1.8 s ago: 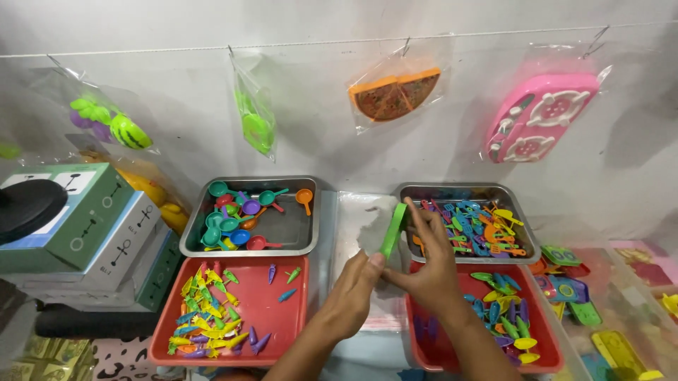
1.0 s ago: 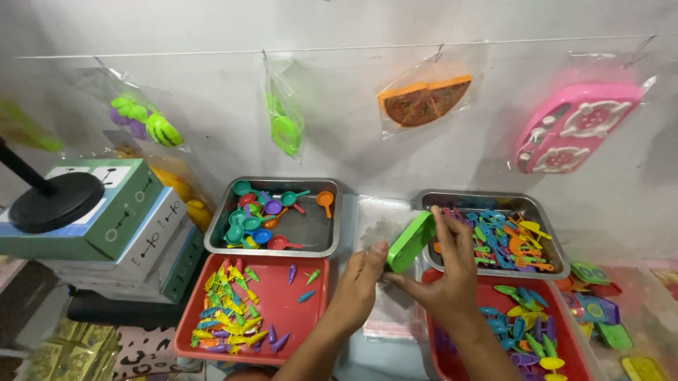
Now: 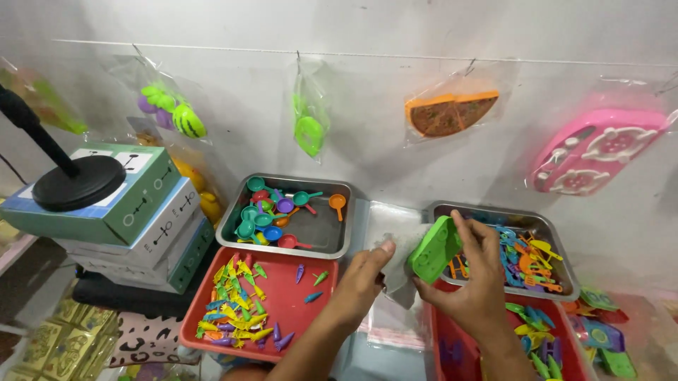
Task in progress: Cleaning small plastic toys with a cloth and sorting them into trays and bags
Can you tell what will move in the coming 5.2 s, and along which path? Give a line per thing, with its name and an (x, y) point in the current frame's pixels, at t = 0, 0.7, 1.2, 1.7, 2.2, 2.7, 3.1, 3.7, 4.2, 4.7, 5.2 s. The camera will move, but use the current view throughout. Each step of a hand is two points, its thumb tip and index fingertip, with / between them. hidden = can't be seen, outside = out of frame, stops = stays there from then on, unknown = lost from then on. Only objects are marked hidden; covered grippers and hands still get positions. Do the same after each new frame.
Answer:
green toy stove: (435, 250) (423, 256) (419, 257) (409, 270) (415, 276) (396, 281) (427, 268) (431, 255) (430, 249) (425, 243) (425, 269)
grey and purple cloth: (403, 265) (397, 249) (398, 262) (392, 274) (399, 269) (380, 255) (409, 253) (401, 249) (396, 237) (385, 239) (393, 261)
left hand: (381, 249)/(391, 260) (371, 277)/(383, 258) (396, 257)/(410, 255) (374, 245)/(408, 262) (389, 244)/(411, 245) (372, 241)/(388, 236) (400, 251)/(412, 253) (395, 257)/(401, 231) (394, 248)/(400, 240) (386, 251)/(390, 231) (407, 269)/(399, 255)
right hand: (416, 281)/(452, 213) (412, 293)/(436, 220) (404, 300)/(416, 231) (405, 314)/(411, 238) (397, 316)/(410, 234) (390, 312)/(399, 288) (403, 307)/(434, 249) (449, 264)/(442, 235) (444, 259)/(445, 226) (435, 256)/(431, 238) (429, 268)/(420, 258)

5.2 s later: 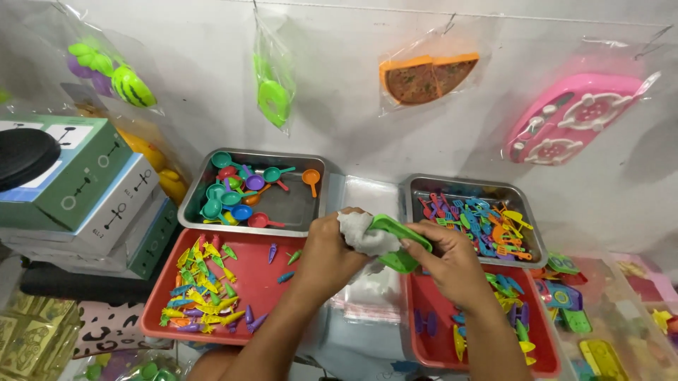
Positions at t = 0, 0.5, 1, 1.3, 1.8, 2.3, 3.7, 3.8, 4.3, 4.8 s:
green toy stove: (400, 243) (403, 245) (415, 213) (416, 213) (414, 210) (403, 217) (374, 260) stops
grey and purple cloth: (367, 236) (373, 225) (385, 215) (359, 207) (392, 233) (384, 229) (349, 215) (384, 231) (389, 229) (393, 227)
left hand: (382, 243)/(373, 229) (387, 229)/(383, 238) (388, 219)/(386, 236) (373, 210)/(376, 211) (381, 250)/(401, 219) (390, 227)/(374, 248) (326, 195)/(360, 177) (343, 188)/(375, 174) unknown
right hand: (403, 242)/(394, 232) (404, 241)/(395, 229) (423, 219)/(423, 207) (423, 220)/(421, 213) (415, 224)/(416, 216) (409, 234)/(407, 218) (517, 273)/(527, 249) (647, 309)/(659, 302) outside outside

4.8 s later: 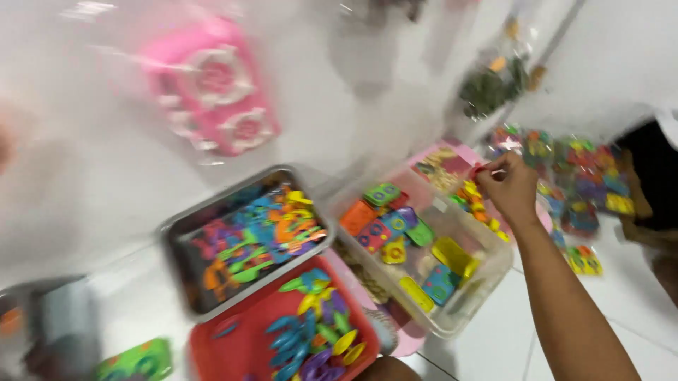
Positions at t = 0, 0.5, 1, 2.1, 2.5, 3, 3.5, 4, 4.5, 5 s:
grey and purple cloth: (64, 364) (81, 348) outside outside outside outside outside outside outside outside
small red toy cup: (479, 171) outside outside hidden hidden hidden hidden (101, 367) outside outside
right hand: (484, 176)/(488, 174) (61, 364)/(33, 380) outside/(73, 356) outside/(57, 348) outside/(68, 346) outside/(65, 361) outside/(57, 346) (120, 376)/(103, 341) outside/(116, 373) (228, 242)/(221, 235)

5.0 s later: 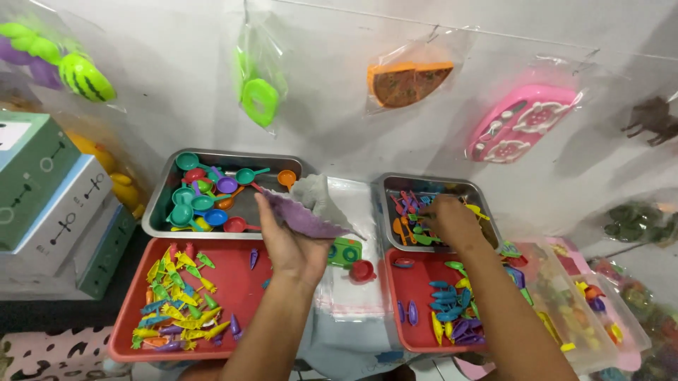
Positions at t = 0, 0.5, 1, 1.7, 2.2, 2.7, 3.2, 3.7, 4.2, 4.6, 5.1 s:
grey and purple cloth: (309, 211) (309, 206) (332, 220) (370, 237) (378, 224) (389, 239) (366, 239) (348, 218) (399, 222) stops
green toy utensil set: hidden (422, 204) (436, 188) (380, 219) (359, 202) (380, 219) (356, 212) (340, 206) (395, 208) (396, 214) (396, 214)
left hand: (259, 187)/(294, 183) (322, 196)/(315, 199) (335, 189)/(327, 213) (325, 218)/(363, 200) (310, 193)/(345, 183) (331, 202)/(368, 193) (333, 210)/(327, 197) (317, 200)/(311, 178) (326, 214)/(363, 194) (347, 223)/(365, 191) (367, 225)/(364, 204)
right hand: (429, 221)/(424, 213) (421, 209)/(427, 204) (449, 195)/(446, 189) (388, 190)/(381, 183) (446, 219)/(419, 212) (434, 226)/(401, 222) (414, 251)/(388, 240) (377, 249)/(373, 230) (403, 227)/(420, 206) (406, 228)/(425, 201) (410, 227)/(421, 201)

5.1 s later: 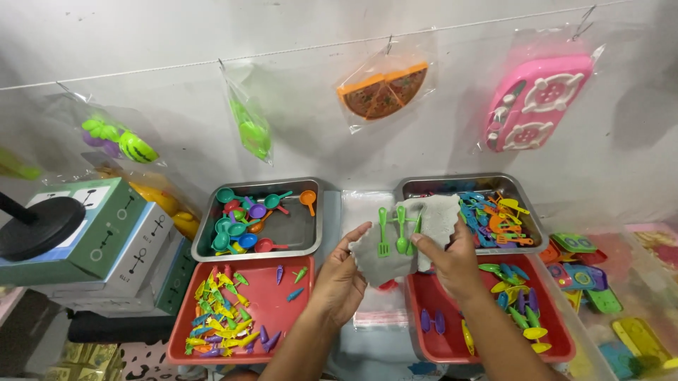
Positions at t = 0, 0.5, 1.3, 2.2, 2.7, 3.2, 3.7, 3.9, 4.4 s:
grey and purple cloth: (405, 237) (392, 242) (393, 246) (382, 268) (386, 261) (395, 269) (398, 267) (401, 260) (403, 251)
green toy utensil set: (400, 231) (372, 237) (386, 232) (379, 243) (384, 253) hidden hidden hidden (389, 230)
left hand: (367, 248)/(368, 225) (364, 240)/(362, 233) (374, 254)/(379, 241) (369, 256)/(367, 218) (370, 248)/(373, 234) (379, 256)/(380, 240) (376, 249)/(379, 243) (382, 249)/(380, 235) (385, 250)/(383, 239)
right hand: (419, 241)/(429, 212) (431, 248)/(415, 217) (406, 249)/(405, 231) (395, 265)/(390, 226) (400, 255)/(400, 222) (397, 258)/(403, 240) (402, 251)/(403, 238) (402, 242)/(404, 231) (407, 238)/(410, 242)

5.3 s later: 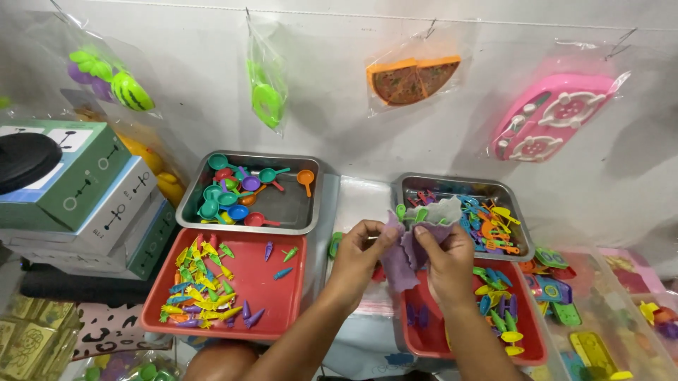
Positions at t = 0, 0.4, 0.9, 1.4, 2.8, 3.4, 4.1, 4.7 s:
grey and purple cloth: (413, 241) (395, 243) (397, 238) (406, 234) (407, 248) (420, 254) (364, 233) (388, 237)
green toy utensil set: (414, 215) (408, 222) (409, 226) (409, 222) (405, 226) (437, 227) (386, 210) (399, 213)
left hand: (383, 225)/(385, 233) (342, 216)/(376, 220) (347, 209)/(361, 223) (380, 235)/(387, 215) (385, 239)/(389, 219) (391, 247)/(400, 238) (349, 206)/(357, 194) (390, 235)/(390, 224)
right hand: (417, 231)/(426, 226) (416, 228)/(426, 229) (414, 233)/(423, 226) (412, 232)/(425, 221) (402, 245)/(405, 223) (408, 234)/(407, 225) (426, 225)/(425, 206) (408, 236)/(407, 229)

